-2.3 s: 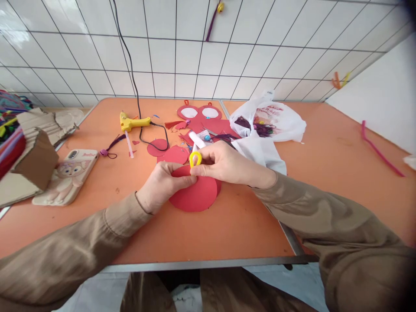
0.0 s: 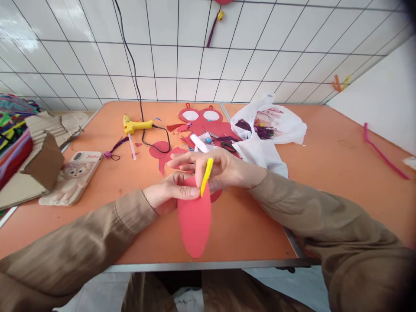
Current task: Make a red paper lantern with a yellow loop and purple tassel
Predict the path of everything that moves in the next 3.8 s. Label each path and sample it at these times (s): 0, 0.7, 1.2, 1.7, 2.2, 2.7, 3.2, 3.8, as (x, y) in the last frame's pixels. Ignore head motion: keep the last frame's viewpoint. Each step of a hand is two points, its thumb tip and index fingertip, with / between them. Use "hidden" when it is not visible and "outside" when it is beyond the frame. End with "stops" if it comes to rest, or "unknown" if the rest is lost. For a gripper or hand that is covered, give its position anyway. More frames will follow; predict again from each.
red paper circle with yellow loop: (194, 217) (200, 175) (196, 178) (190, 187) (190, 185) (189, 185) (189, 185) (189, 181)
left hand: (206, 190)/(206, 199) (185, 151)/(190, 166) (193, 155)/(189, 161) (192, 150)/(187, 161) (185, 147)/(183, 157) stops

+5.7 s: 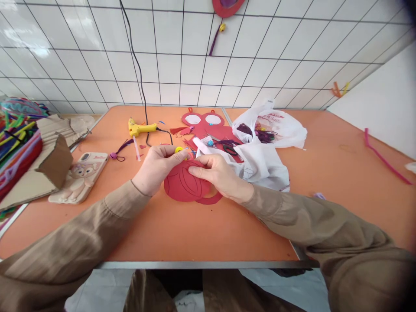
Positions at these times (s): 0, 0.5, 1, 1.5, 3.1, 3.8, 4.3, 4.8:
red paper circle with yellow loop: (187, 181) (189, 185) (189, 183) (189, 161) (230, 198) (196, 175) (196, 169) (194, 181)
left hand: (195, 153)/(188, 162) (188, 150)/(186, 161) (189, 152)/(185, 162) (190, 154)/(190, 158) (196, 160)/(209, 169) (194, 167)/(190, 166) (204, 180)/(197, 172) (194, 165)/(191, 167)
right hand: (186, 168)/(191, 174) (186, 167)/(191, 172) (187, 169)/(193, 175) (196, 151)/(198, 156) (218, 150)/(205, 164) (194, 156)/(199, 161) (193, 154)/(204, 159) (189, 160)/(204, 166)

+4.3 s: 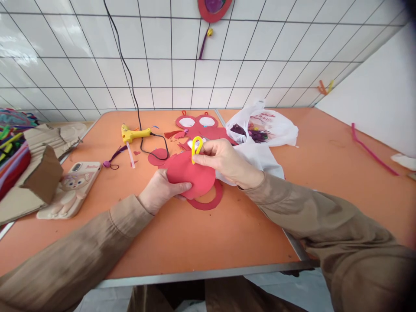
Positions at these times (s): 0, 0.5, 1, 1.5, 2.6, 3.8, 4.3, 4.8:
red paper circle with yellow loop: (191, 175) (190, 187) (181, 185) (179, 186) (178, 178) (183, 174) (181, 168) (173, 160)
left hand: (200, 186)/(193, 177) (189, 171)/(187, 173) (189, 173)/(187, 167) (192, 174)/(189, 173) (193, 179)/(189, 180) (178, 160)/(179, 169) (173, 157)/(174, 164) (160, 151)/(165, 154)
right hand: (188, 159)/(199, 164) (184, 166)/(200, 171) (181, 169)/(184, 170) (184, 166)/(194, 168) (181, 175)/(192, 177) (187, 160)/(187, 156) (199, 142)/(197, 140) (186, 219)/(186, 220)

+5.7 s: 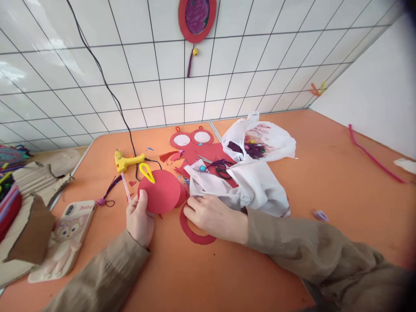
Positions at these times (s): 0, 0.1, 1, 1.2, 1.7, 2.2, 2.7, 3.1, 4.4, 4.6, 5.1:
red paper circle with yellow loop: (160, 192) (160, 191) (165, 207) (162, 210) (168, 216) (176, 223) stops
purple tassel with pink bead: (110, 189) (110, 189) (110, 189) (110, 189) (110, 189) (110, 189) (122, 191) (180, 208) (207, 170) (204, 170) (200, 172)
small blue bell: (203, 168) (203, 168) (205, 170) (205, 172) (209, 164) (200, 175) (194, 184) (196, 178) (209, 157) (209, 156) (214, 170)
left hand: (147, 187)/(151, 186) (147, 188)/(153, 187) (157, 188)/(164, 193) (158, 189)/(164, 193) (169, 192)/(172, 197) (97, 184)/(102, 182) (120, 200)/(120, 203) (171, 217)/(166, 211) (200, 177)/(204, 173) (189, 184)/(194, 183) (173, 172)/(175, 173)
right hand: (196, 211)/(194, 216) (193, 213)/(193, 217) (202, 172)/(203, 171) (205, 173)/(202, 173) (210, 165)/(202, 165) (198, 180)/(193, 178) (193, 189)/(188, 186) (194, 184)/(190, 179) (206, 161)/(206, 153) (208, 160)/(205, 153) (209, 173)/(203, 171)

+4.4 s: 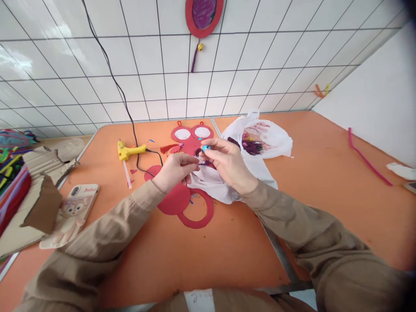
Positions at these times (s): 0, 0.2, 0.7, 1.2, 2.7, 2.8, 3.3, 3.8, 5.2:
purple tassel with pink bead: (204, 162) (201, 162) (197, 164) (196, 167) (193, 176) (193, 176) (191, 188) (188, 189) (188, 208)
small blue bell: (205, 148) (206, 147) (211, 163) hidden hidden hidden hidden hidden hidden
left hand: (197, 167)/(201, 164) (186, 173)/(190, 173) (171, 160)/(173, 162) (182, 173)/(189, 168) (183, 173)/(178, 182) (182, 171)/(178, 180) (180, 166)/(181, 175) (185, 166)/(183, 183) (201, 187)/(199, 190)
right hand: (202, 151)/(203, 144) (205, 151)/(203, 144) (206, 166)/(201, 164) (197, 168)/(192, 166) (187, 170)/(190, 168) (188, 168)/(190, 168) (191, 185)/(191, 180) (182, 185)/(186, 185) (195, 179)/(199, 179)

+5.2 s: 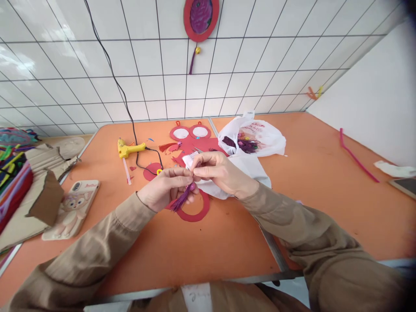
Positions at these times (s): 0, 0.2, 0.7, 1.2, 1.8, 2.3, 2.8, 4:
red paper circle with yellow loop: (170, 184) (170, 184) (170, 184) (170, 184) (170, 191) (177, 160) (195, 151) (187, 157)
purple tassel with pink bead: (184, 197) (186, 214) (190, 229) (184, 225) (188, 235) (183, 212) (185, 194) (173, 185)
left hand: (197, 179)/(195, 183) (196, 198)/(193, 202) (199, 208)/(195, 212) (192, 202)/(182, 209) (196, 213)/(192, 216) (189, 198)/(187, 194) (187, 176)/(185, 167) (180, 173)/(175, 159)
right hand: (192, 173)/(195, 173) (186, 183)/(190, 184) (182, 193)/(184, 195) (176, 189)/(178, 194) (179, 180)/(172, 175) (191, 157)/(193, 158) (203, 149)/(204, 147) (203, 162)/(196, 159)

